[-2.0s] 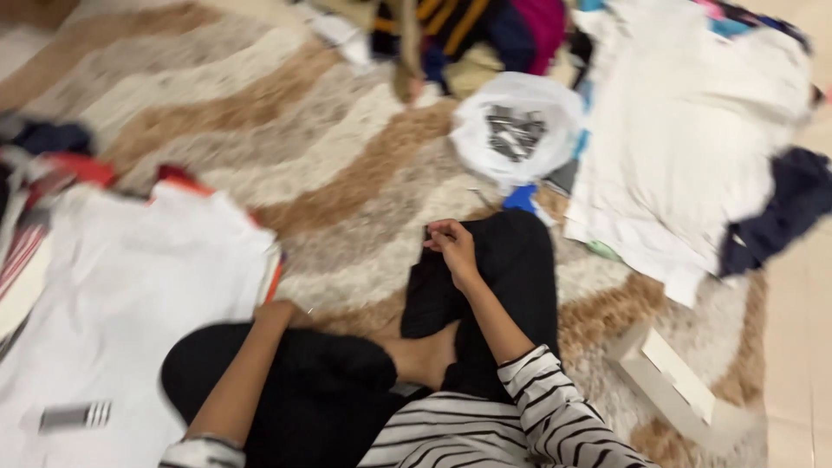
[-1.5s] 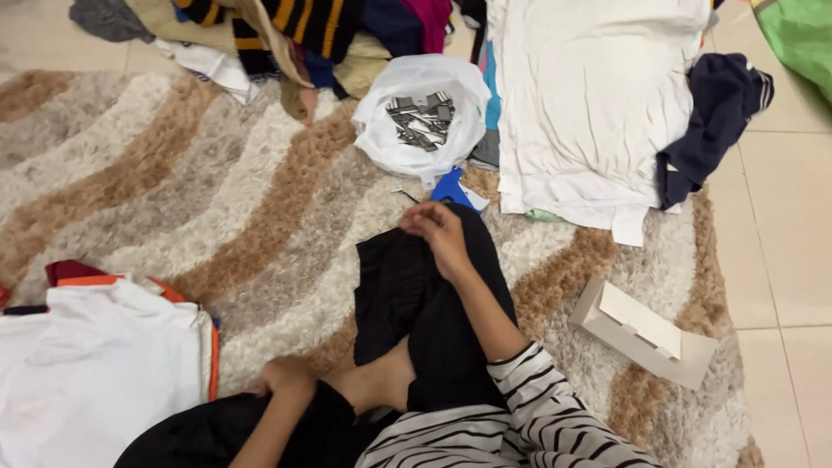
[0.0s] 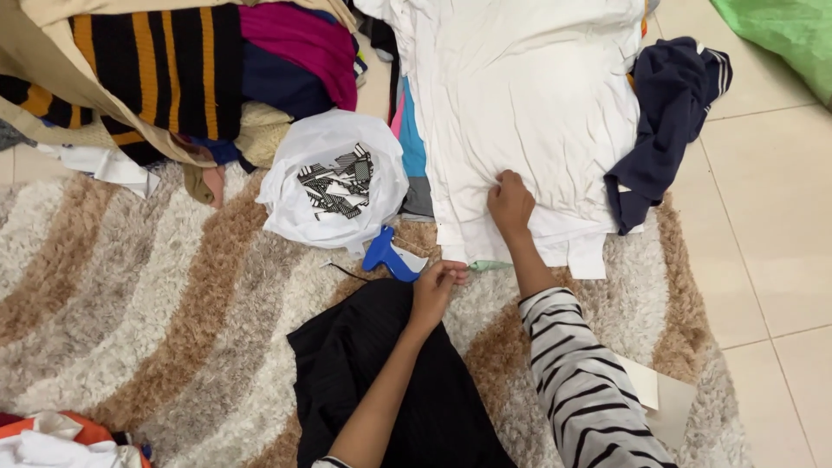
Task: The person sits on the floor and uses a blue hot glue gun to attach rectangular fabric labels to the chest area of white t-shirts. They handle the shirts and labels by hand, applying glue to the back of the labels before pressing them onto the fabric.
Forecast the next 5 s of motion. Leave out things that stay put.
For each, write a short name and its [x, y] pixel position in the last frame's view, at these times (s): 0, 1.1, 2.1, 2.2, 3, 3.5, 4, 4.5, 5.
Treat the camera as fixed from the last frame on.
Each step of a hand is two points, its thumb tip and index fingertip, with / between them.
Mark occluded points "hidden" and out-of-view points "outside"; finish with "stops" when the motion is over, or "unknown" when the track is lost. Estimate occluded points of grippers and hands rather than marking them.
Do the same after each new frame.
cream white t-shirt: [536, 110] [530, 97] [494, 193] [493, 193] [479, 322] [311, 452] outside [131, 456] [20, 409]
left hand: [454, 272]/[466, 268] [474, 208]/[461, 207] [443, 208]/[435, 209] [438, 210]/[434, 210] [412, 331]/[414, 318] outside outside outside outside
right hand: [499, 188]/[500, 180] [503, 208]/[501, 196] [444, 301]/[450, 317] [485, 225]/[477, 229] [571, 244]/[533, 245] [479, 274]/[454, 258] [331, 311]/[322, 313] [243, 182]/[246, 188] [193, 186]/[207, 169]

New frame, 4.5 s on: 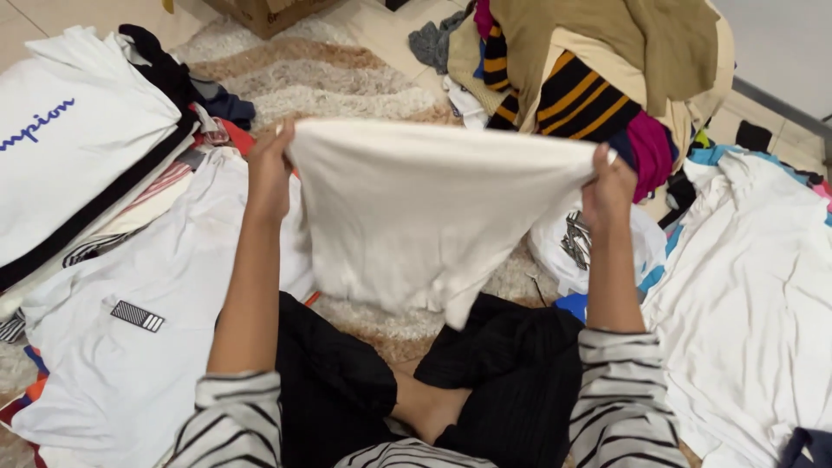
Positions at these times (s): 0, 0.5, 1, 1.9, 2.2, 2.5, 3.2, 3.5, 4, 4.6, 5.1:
cream white t-shirt: [422, 208] [440, 138] [431, 230] [415, 271] [429, 272] [428, 263] [424, 260] [424, 260] [424, 260] [424, 260] [427, 266]
black and white striped tag: hidden hidden hidden hidden hidden hidden hidden hidden [607, 233] [587, 238] [526, 254]
left hand: [288, 121]/[294, 127] [298, 130]/[298, 143] [339, 253]/[333, 261] [300, 310]/[305, 310] [393, 315]/[390, 285] [414, 319]/[403, 279] [411, 315]/[402, 275] [412, 313]/[402, 273] [410, 315]/[401, 275] [413, 314]/[403, 273] [404, 239]/[408, 238]
right hand: [609, 148]/[600, 153] [598, 126]/[620, 124] [528, 258]/[526, 253] [493, 338]/[506, 301] [452, 337]/[448, 287] [440, 328]/[444, 306] [568, 252]/[577, 238] [580, 243]/[586, 237] [584, 239]/[584, 239] [585, 239]/[592, 236] [540, 248]/[551, 246]

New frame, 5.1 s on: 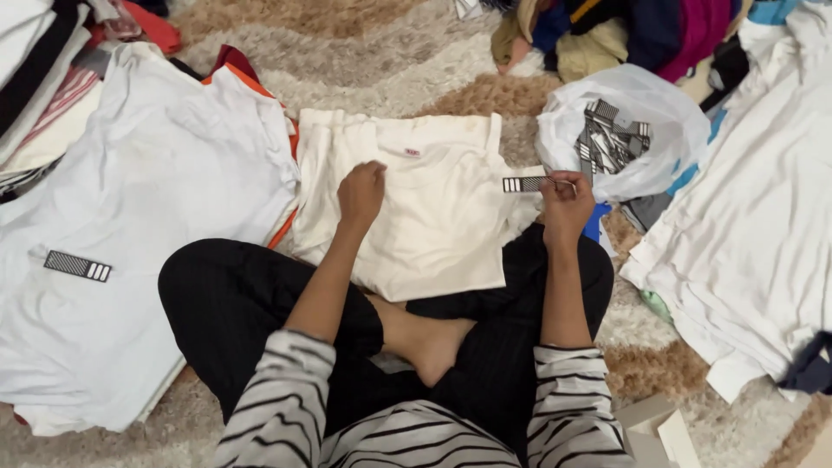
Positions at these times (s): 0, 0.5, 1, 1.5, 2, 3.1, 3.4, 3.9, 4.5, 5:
cream white t-shirt: [410, 205] [409, 209] [400, 195] [395, 196] [394, 196] [398, 196] [399, 196] [394, 199] [395, 200] [403, 198]
black and white striped tag: [526, 185] [508, 196] [444, 235] [416, 253] [410, 256] [411, 259] [413, 263] [405, 257] [404, 256] [410, 252]
blue tagging gun: [597, 221] [597, 221] [597, 221] [597, 221] [597, 221] [597, 221] [597, 221] [597, 221] [601, 209] [578, 208]
left hand: [379, 174]/[384, 171] [411, 163]/[406, 157] [389, 214]/[395, 201] [386, 229]/[393, 213] [387, 244]/[393, 229] [402, 249]/[403, 242] [404, 245]/[398, 242] [397, 240]/[394, 240] [394, 238]/[394, 239] [402, 238]/[398, 236]
right hand: [544, 177]/[557, 174] [520, 189]/[528, 183] [438, 216]/[434, 205] [408, 232]/[410, 225] [404, 233]/[409, 229] [398, 236]/[410, 229] [398, 238]/[411, 229] [532, 200]/[532, 186] [583, 216]/[613, 202] [559, 207]/[566, 189]

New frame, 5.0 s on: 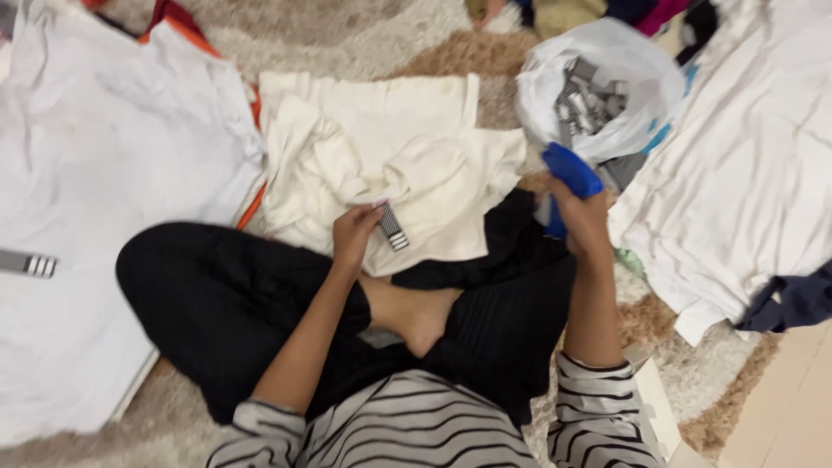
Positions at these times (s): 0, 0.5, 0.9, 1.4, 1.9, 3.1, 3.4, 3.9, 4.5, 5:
blue tagging gun: [568, 179] [417, 222] stops
left hand: [383, 211]/[378, 209] [376, 206]/[371, 202] [371, 205]/[368, 202] stops
right hand: [547, 178]/[554, 159] [393, 226]/[394, 227] [394, 222]/[395, 227] [384, 221]/[391, 222] [381, 223]/[393, 216] [390, 226]/[405, 213] [404, 217]/[402, 217] [406, 217]/[400, 221] [407, 215]/[400, 219] [405, 221]/[400, 222]

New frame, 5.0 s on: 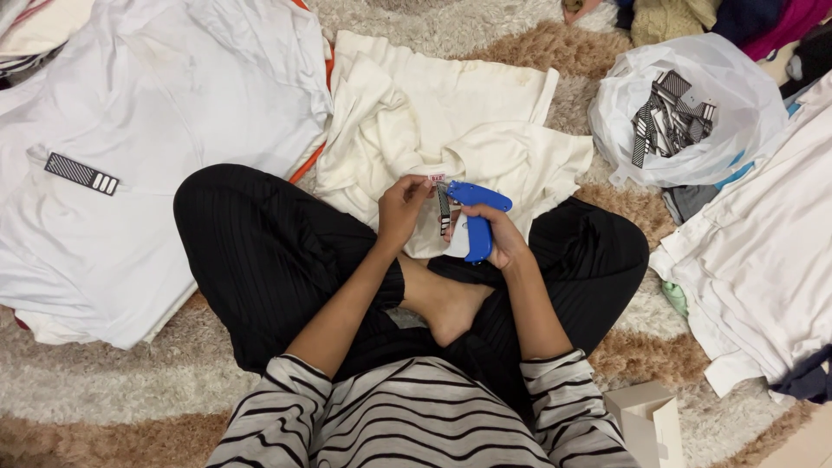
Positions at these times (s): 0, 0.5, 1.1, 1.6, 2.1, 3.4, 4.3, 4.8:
right hand: [464, 209]/[457, 209] [464, 209]/[459, 208] [459, 212]/[458, 209] [449, 204]/[469, 200] [448, 203]/[471, 200] [451, 214]/[470, 210] [460, 199]/[458, 198] [461, 202]/[456, 201]

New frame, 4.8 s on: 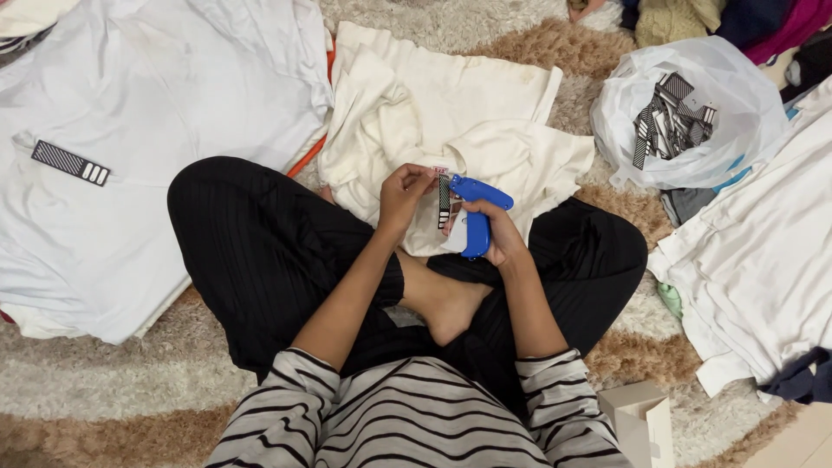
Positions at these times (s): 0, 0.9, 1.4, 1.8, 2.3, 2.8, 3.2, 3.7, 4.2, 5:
black and white striped tag: [445, 202] [446, 204] [446, 202] [445, 203] [445, 204] [445, 204] [444, 201] [445, 202] [464, 197] [464, 197]
left hand: [433, 174]/[432, 173] [437, 182]/[430, 179] [438, 184]/[432, 176] [439, 184]/[433, 177] [439, 182]/[434, 177] [438, 184]/[434, 179] [437, 185]/[434, 179] [437, 185]/[434, 179] [408, 168]/[399, 154] [406, 134]/[403, 146]
right hand: [463, 204]/[458, 202] [464, 206]/[460, 206] [463, 206]/[458, 205] [462, 207]/[459, 203] [460, 207]/[457, 204] [457, 207]/[460, 202] [450, 204]/[464, 198] [444, 200]/[463, 199] [466, 203]/[477, 199] [459, 199]/[469, 194]

